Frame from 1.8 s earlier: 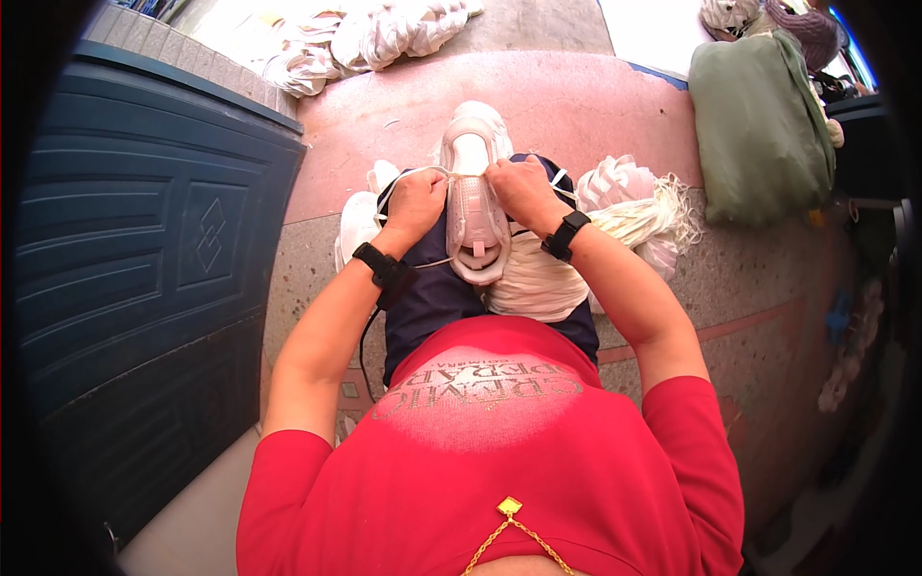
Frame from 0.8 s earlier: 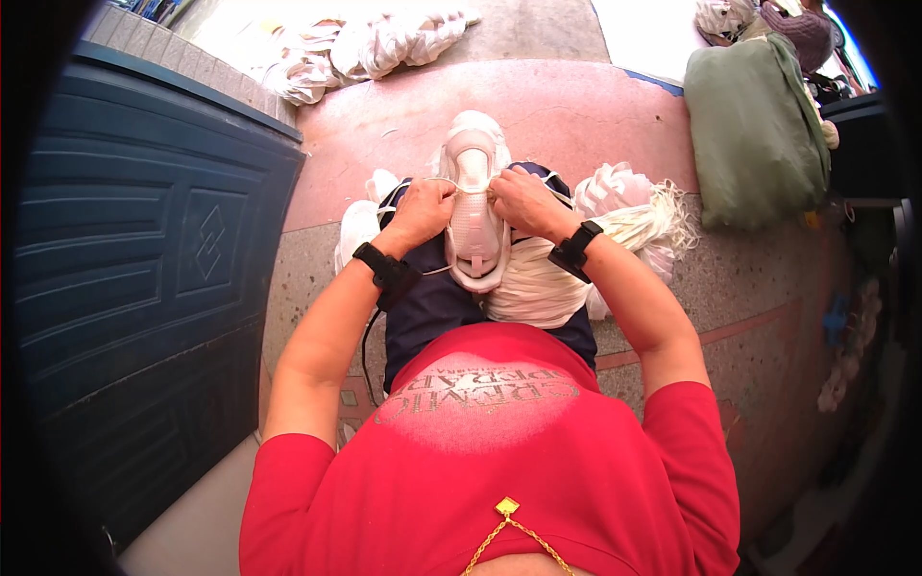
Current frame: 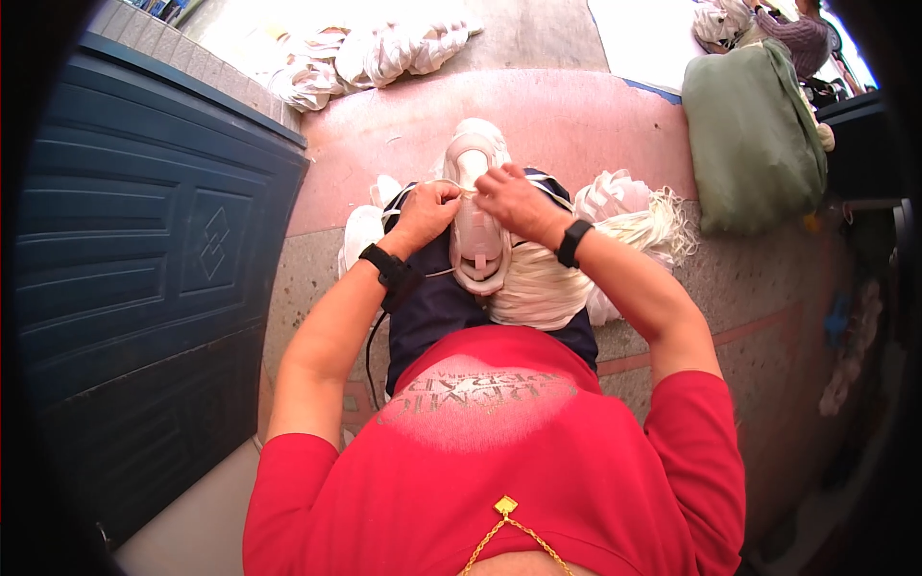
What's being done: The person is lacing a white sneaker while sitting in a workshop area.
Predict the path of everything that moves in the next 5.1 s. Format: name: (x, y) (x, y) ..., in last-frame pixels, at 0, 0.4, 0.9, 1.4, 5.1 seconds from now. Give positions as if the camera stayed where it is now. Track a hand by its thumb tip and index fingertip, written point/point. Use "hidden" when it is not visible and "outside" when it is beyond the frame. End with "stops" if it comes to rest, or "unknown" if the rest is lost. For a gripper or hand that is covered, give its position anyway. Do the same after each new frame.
white shoelace: (468, 192) (465, 193) (483, 205) (488, 191) (645, 157)
left hand: (459, 200)/(460, 196) (458, 200)/(460, 196) (474, 221)/(477, 209) (481, 195)/(478, 194) (518, 238)/(521, 248)
right hand: (486, 210)/(481, 205) (469, 201)/(477, 198) (498, 229)/(507, 233) (494, 183)/(486, 181) unknown

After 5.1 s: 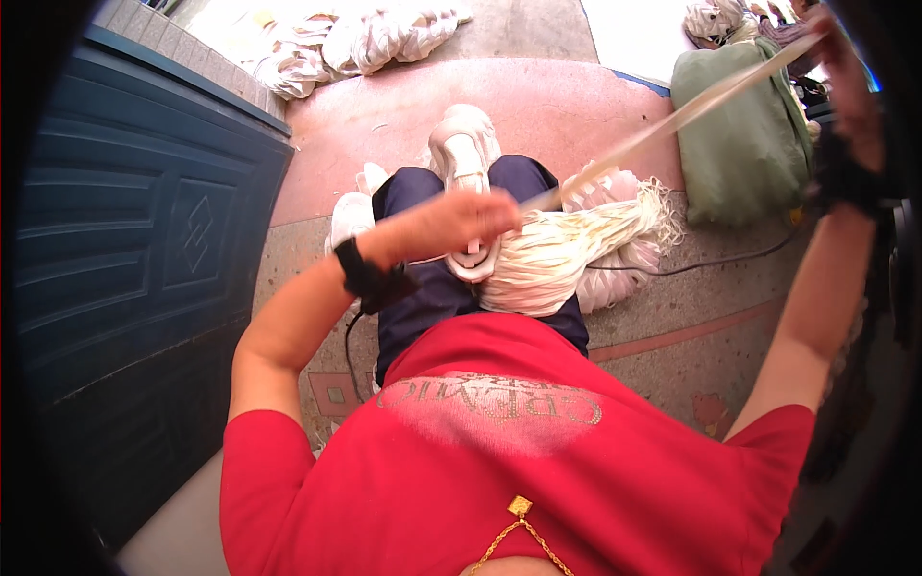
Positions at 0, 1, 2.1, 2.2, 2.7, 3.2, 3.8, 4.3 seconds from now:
white sneaker: (467, 184) (462, 197) (464, 202) (456, 204) (464, 196) stops
white shoelace: (634, 141) (467, 222) (505, 153) (492, 143) (464, 174) (455, 185) stops
left hand: (508, 223)/(511, 233) (466, 183)/(466, 179) (449, 149)/(447, 151) (434, 155)/(436, 154) (152, 191)/(150, 209) (395, 195)/(401, 199) (434, 196)/(430, 194) (443, 191)/(432, 195)

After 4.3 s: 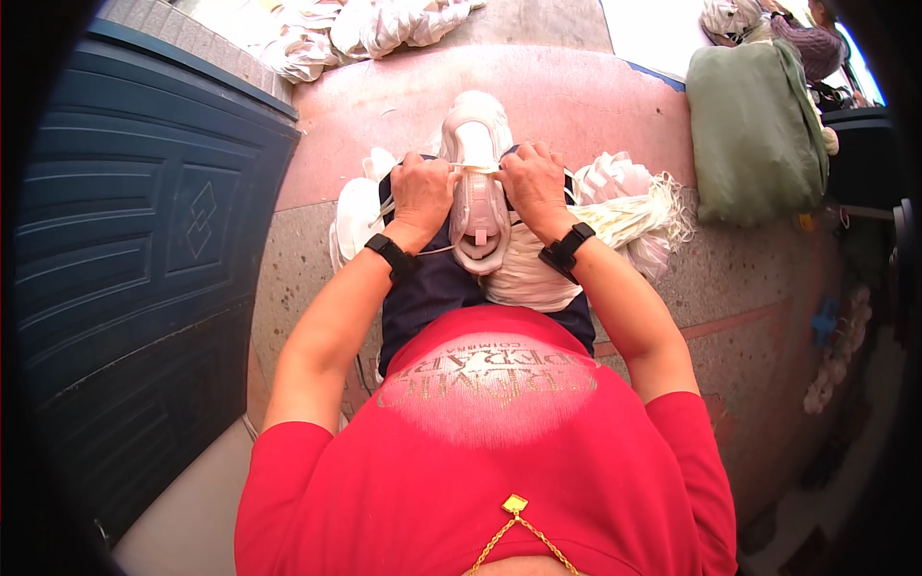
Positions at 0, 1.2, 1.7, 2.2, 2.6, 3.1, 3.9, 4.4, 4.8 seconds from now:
white shoelace: (477, 170) (502, 162) (492, 146) (619, 156) (518, 185) (490, 180) (452, 167) (549, 133) (567, 103)
left hand: (460, 177)/(448, 180) (484, 160)/(484, 157) (509, 123)/(502, 121) (465, 145)/(451, 148) (470, 164)/(455, 168) (438, 189)/(440, 181) (426, 168)/(420, 161) (450, 150)/(448, 148) (390, 90)/(399, 107)

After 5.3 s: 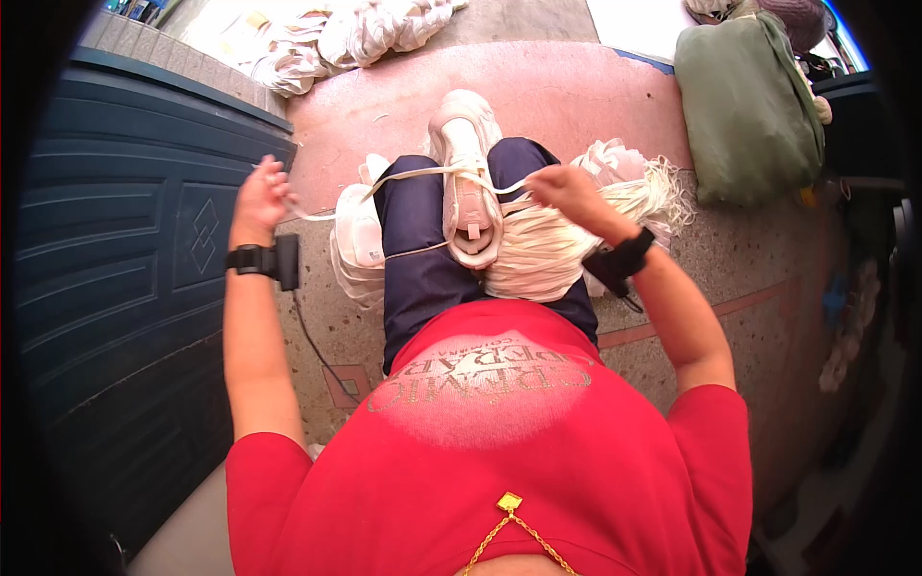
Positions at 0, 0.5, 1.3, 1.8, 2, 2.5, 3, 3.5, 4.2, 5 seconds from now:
white shoelace: (458, 171) (464, 169) (465, 167) (473, 168) (502, 162) (474, 149) (587, 134) (457, 173) (522, 139) (544, 159)
left hand: (273, 155)/(277, 166) (440, 184)/(442, 189) (450, 186)/(443, 189) (454, 184)/(445, 180) (496, 148)/(498, 121) (485, 125)/(470, 103) (461, 136)/(460, 108) (439, 168)/(436, 132) (432, 164)/(433, 148) (469, 187)/(469, 185)
right hand: (537, 182)/(537, 188) (497, 184)/(497, 187) (484, 187)/(502, 185) (503, 188)/(506, 190) (497, 184)/(498, 189) (491, 185)/(493, 185) unknown

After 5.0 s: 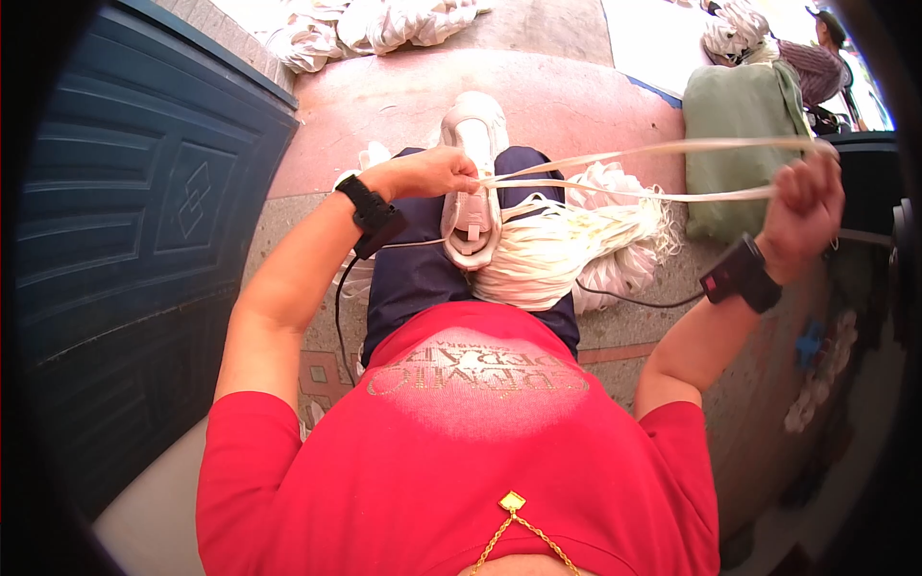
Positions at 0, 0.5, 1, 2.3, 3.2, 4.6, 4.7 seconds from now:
white shoelace: (555, 173) (418, 175) (485, 184) (479, 175) (479, 179) (459, 188) (456, 189)
left hand: (473, 189)/(471, 187) (138, 107)/(142, 112) (479, 189)/(473, 186) (449, 189)/(445, 191) (472, 194)/(470, 196) (471, 226)/(476, 213) (468, 225)/(474, 210)
right hand: (831, 165)/(830, 174) (521, 181)/(512, 178) (498, 199)/(495, 197) (517, 212)/(513, 211) (493, 182)/(493, 179) (482, 195)/(480, 186) (480, 195)/(478, 184)

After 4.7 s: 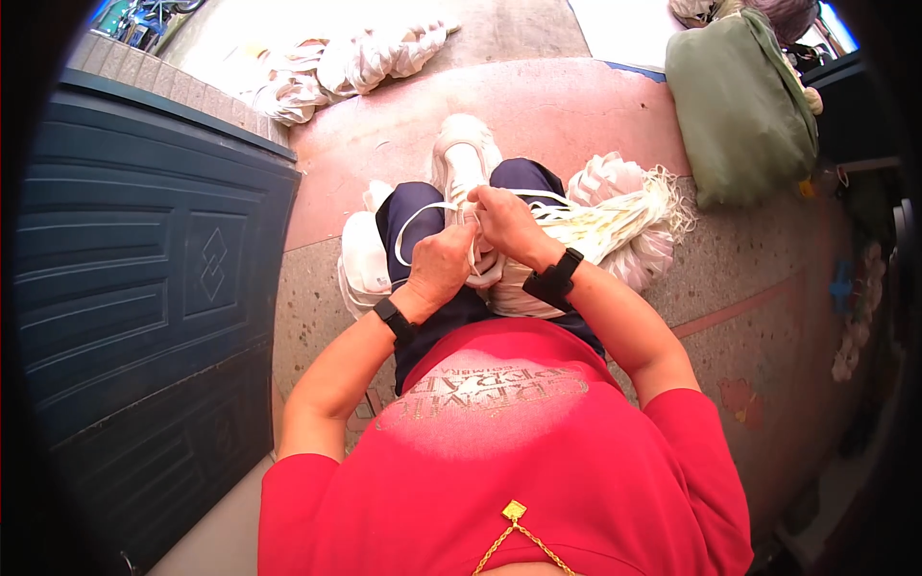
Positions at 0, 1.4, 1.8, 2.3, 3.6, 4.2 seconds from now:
white shoelace: (455, 207) (464, 211) (468, 205) (449, 204) (485, 180) (400, 201)
left hand: (473, 240)/(476, 225) (209, 237)/(210, 237) (231, 206)/(236, 205) (385, 188)/(381, 176) (470, 194)/(475, 186) (221, 134)/(226, 126)
right hand: (480, 209)/(476, 198) (718, 198)/(718, 200) (676, 182)/(664, 180) (485, 198)/(474, 190) (483, 183)/(475, 171) (492, 201)/(482, 185)

